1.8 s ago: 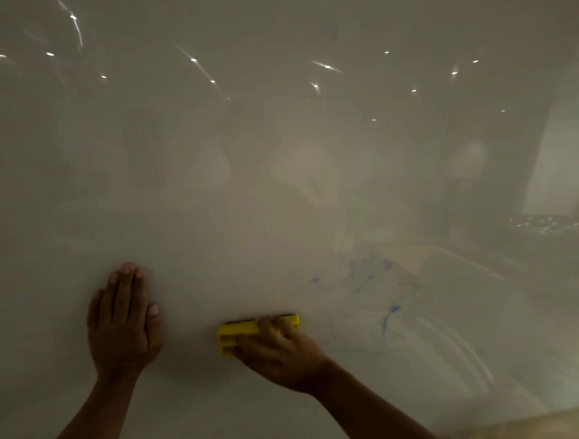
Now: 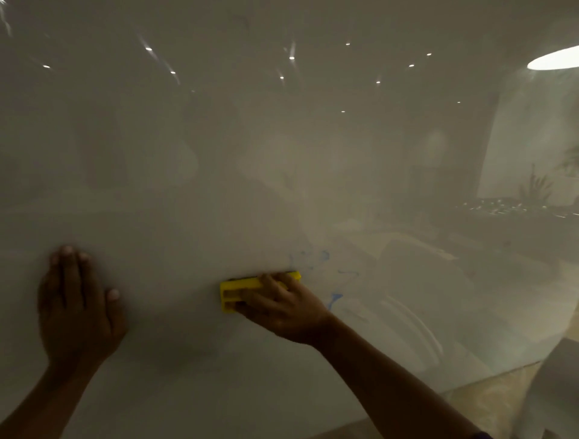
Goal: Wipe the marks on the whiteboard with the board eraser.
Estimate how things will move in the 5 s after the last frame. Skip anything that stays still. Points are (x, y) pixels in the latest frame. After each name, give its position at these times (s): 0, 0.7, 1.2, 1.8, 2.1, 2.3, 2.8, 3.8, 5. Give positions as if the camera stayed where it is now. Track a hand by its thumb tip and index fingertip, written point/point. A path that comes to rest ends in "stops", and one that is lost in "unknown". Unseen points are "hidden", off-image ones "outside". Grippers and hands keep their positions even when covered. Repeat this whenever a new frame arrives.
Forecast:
yellow board eraser: (259, 290) (308, 257) (286, 276) (270, 290) (251, 303) (244, 306) (265, 314) (311, 261) (278, 238)
left hand: (115, 282)/(82, 247) (165, 230)/(142, 191) (163, 231)/(140, 194) (164, 232)/(139, 194) (164, 234)/(141, 196) (165, 235)/(142, 198) (166, 235)/(140, 200) (168, 236)/(145, 199) (167, 237)/(146, 200)
right hand: (267, 293)/(244, 288) (322, 271)/(298, 251) (303, 285)/(275, 270) (271, 303)/(247, 290) (247, 317)/(229, 307) (246, 318)/(222, 306) (268, 319)/(256, 306) (312, 284)/(297, 261) (293, 253)/(271, 230)

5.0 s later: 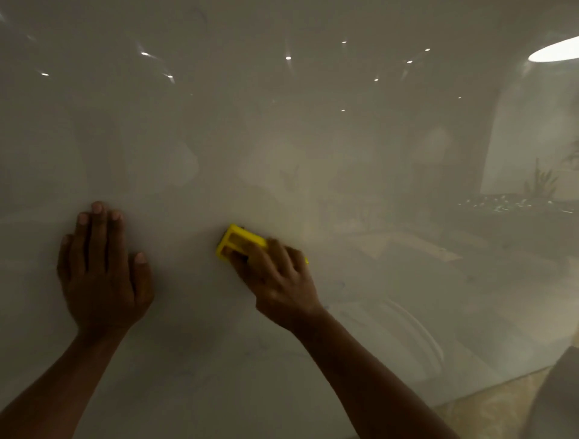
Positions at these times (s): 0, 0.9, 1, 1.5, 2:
yellow board eraser: (253, 250) (337, 253) (323, 271) (331, 240) (242, 270)
right hand: (270, 266)/(245, 242) (329, 274)/(332, 246) (321, 293)/(318, 265) (323, 259)/(328, 231) (252, 296)/(225, 270)

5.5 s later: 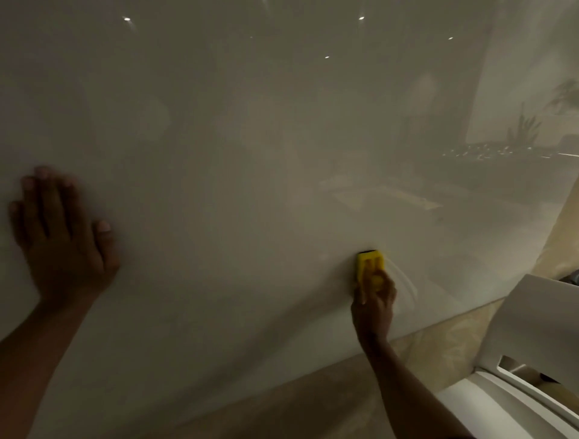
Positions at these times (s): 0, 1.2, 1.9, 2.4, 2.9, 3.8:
yellow board eraser: (371, 270) (199, 293) (86, 323) (103, 367) (201, 318) (189, 283)
left hand: (93, 223)/(56, 184) (22, 248)/(10, 205) outside outside outside outside
right hand: (361, 287)/(364, 261) (211, 313)/(186, 295) (89, 325)/(63, 327) (98, 382)/(88, 380) (214, 330)/(181, 315) (194, 302)/(177, 288)

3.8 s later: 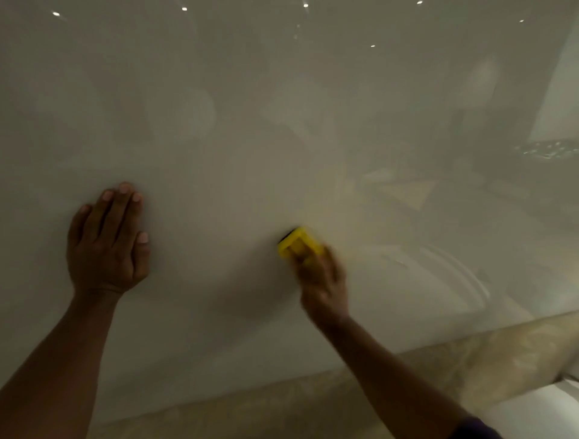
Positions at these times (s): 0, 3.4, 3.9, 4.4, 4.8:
yellow board eraser: (303, 251) hidden hidden (323, 253) (199, 312)

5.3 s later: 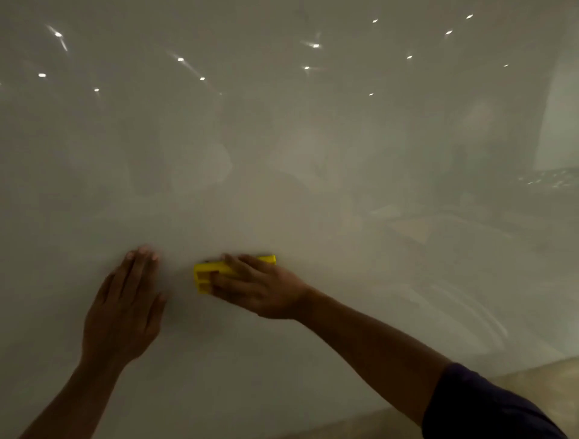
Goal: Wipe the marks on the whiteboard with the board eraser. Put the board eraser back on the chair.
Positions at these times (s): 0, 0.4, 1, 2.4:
yellow board eraser: (233, 272) (329, 170) (443, 274) outside
left hand: (160, 286)/(148, 251) (243, 219)/(213, 185) (254, 217)/(221, 192) outside
right hand: (241, 278)/(217, 272) (350, 197)/(329, 168) (435, 305)/(440, 273) outside

